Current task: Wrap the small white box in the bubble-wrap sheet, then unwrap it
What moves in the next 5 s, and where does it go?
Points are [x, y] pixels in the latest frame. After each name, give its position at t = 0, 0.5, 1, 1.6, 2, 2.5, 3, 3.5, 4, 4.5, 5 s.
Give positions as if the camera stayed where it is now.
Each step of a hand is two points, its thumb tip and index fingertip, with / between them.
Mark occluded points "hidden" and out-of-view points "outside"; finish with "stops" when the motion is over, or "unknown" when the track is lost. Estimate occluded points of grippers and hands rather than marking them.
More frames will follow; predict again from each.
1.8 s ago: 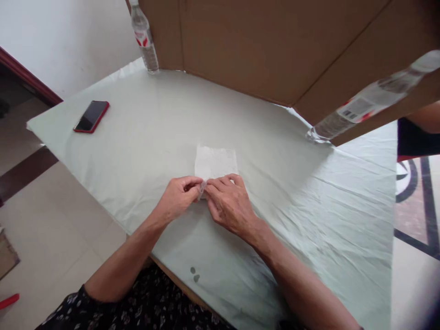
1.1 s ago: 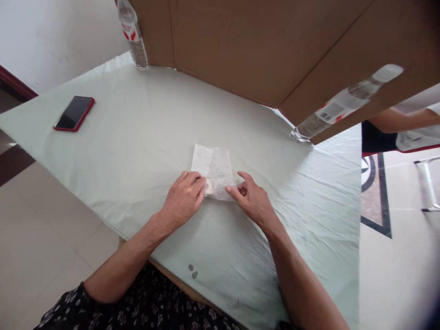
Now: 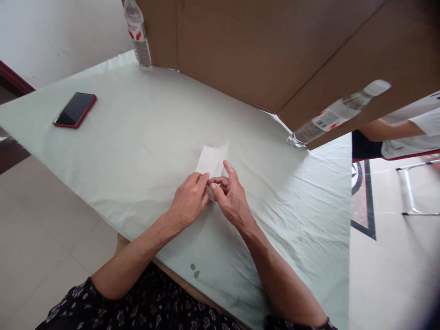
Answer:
bubble-wrap sheet: [212, 167] [209, 165] [209, 168] [207, 170] [206, 178] [208, 194] [203, 197] [203, 185] [202, 180] [200, 186] [200, 186]
left hand: [203, 188]/[210, 179] [205, 188]/[205, 183] [204, 187]/[213, 175] [204, 187]/[209, 179] [201, 186]/[198, 171] [203, 188]/[202, 185] [199, 196]/[202, 187] [199, 176]/[192, 185] [202, 187]/[199, 161] [199, 188]/[199, 163] [200, 188]/[203, 168]
right hand: [212, 184]/[221, 160] [217, 192]/[210, 163] [217, 167]/[222, 157] [207, 158]/[210, 161] [207, 169]/[208, 170] [209, 193]/[205, 193] [211, 197]/[201, 192] [203, 191]/[209, 164] [205, 184]/[210, 165] [205, 181]/[206, 172] [202, 168]/[205, 170]

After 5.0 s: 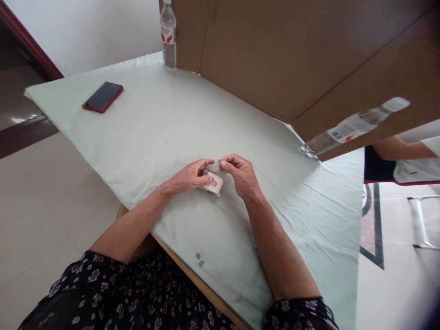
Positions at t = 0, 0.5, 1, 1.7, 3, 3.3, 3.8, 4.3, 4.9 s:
small white box with red logo: [213, 183] [213, 182] [210, 184] [209, 182] [215, 174] [213, 173] stops
left hand: [214, 181]/[217, 164] [213, 177]/[215, 176] [210, 176]/[214, 176] [206, 176]/[213, 174] [206, 181]/[212, 150] [204, 181]/[209, 151] [204, 182]/[207, 150] [203, 182]/[209, 153] [203, 183]/[210, 154]
right hand: [220, 161]/[220, 164] [218, 167]/[217, 170] [215, 177]/[213, 179] [213, 182]/[211, 178] [212, 183]/[222, 155] [213, 183]/[222, 156] [223, 176]/[227, 159] [212, 182]/[220, 160] [215, 175]/[213, 170]

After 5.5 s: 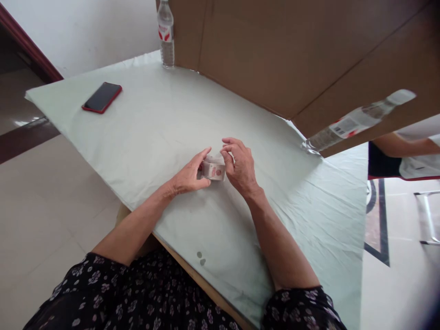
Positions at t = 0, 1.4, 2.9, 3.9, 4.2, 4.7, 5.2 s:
small white box with red logo: [214, 171] [210, 189] [210, 189] [216, 176] [272, 177] [276, 185] [276, 185]
bubble-wrap sheet: [214, 167] [213, 177] [215, 165] [213, 176] [213, 175] stops
left hand: [208, 182]/[212, 148] [205, 168]/[214, 153] [204, 169]/[207, 151] [205, 196]/[209, 161] [206, 195]/[207, 160] [204, 196]/[207, 161] [198, 194]/[200, 161]
right hand: [224, 151]/[220, 153] [221, 166]/[222, 171] [227, 166]/[232, 150] [217, 183]/[215, 164] [263, 180]/[271, 167] [228, 188]/[232, 166] [214, 195]/[221, 171]

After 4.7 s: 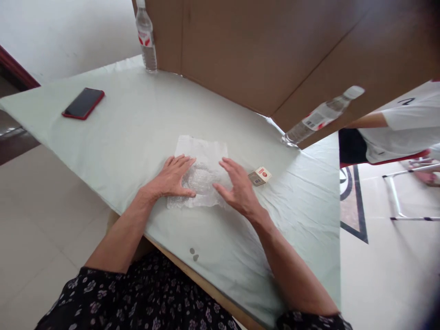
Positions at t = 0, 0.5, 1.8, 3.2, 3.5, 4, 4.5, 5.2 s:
small white box with red logo: [260, 177] [260, 177] [260, 177] [201, 173] stops
bubble-wrap sheet: [199, 171] [199, 173] [203, 174] [202, 170] [202, 171] [201, 171] [201, 171] [202, 158]
left hand: [195, 194]/[195, 159] [189, 192]/[189, 161] [190, 191]/[185, 162] [192, 192]/[186, 162] [192, 193]/[187, 162] [189, 191]/[190, 168] [184, 195]/[188, 196] [195, 176]/[193, 173]
right hand: [216, 183]/[219, 162] [205, 192]/[210, 169] [214, 184]/[214, 169] [201, 181]/[199, 163] [201, 183]/[199, 164] [201, 183]/[200, 163] [207, 179]/[207, 158] [210, 173]/[214, 176]

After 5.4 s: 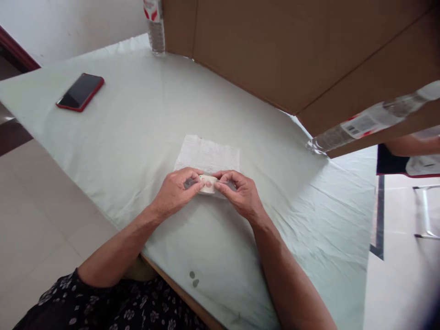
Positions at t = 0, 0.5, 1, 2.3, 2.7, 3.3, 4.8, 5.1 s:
small white box with red logo: [208, 184] [208, 188] [207, 188] [202, 190] [201, 191] [198, 188] hidden hidden
left hand: [204, 183]/[200, 186] [204, 183]/[201, 186] [203, 183]/[200, 186] [203, 181]/[201, 184] [202, 181]/[201, 184] [182, 182]/[183, 171] [188, 183]/[180, 187] [188, 182]/[181, 184]
right hand: [216, 183]/[221, 188] [216, 183]/[222, 188] [216, 182]/[220, 186] [208, 197]/[203, 193] [207, 196]/[201, 191] [207, 196]/[200, 190] [206, 194]/[196, 187] [206, 193]/[196, 187]

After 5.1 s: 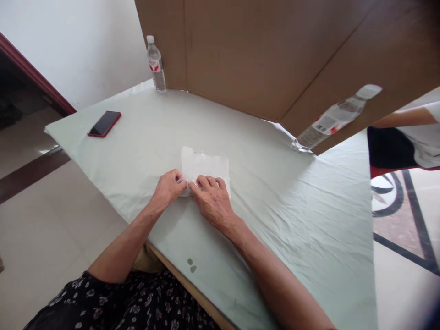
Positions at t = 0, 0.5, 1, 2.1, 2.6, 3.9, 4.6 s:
bubble-wrap sheet: [204, 171] [207, 170] [209, 173] [212, 177] [209, 174] [198, 167] [202, 172]
left hand: [184, 182]/[179, 184] [191, 179]/[188, 179] [193, 180]/[190, 180] [197, 184]/[201, 188] [196, 186]/[199, 189] [194, 188]/[197, 178] [194, 186]/[196, 186]
right hand: [199, 190]/[191, 186] [198, 194]/[192, 187] [198, 194]/[193, 188] [228, 189]/[234, 181] [212, 184]/[229, 169] [204, 187]/[200, 168] [208, 170]/[213, 167]

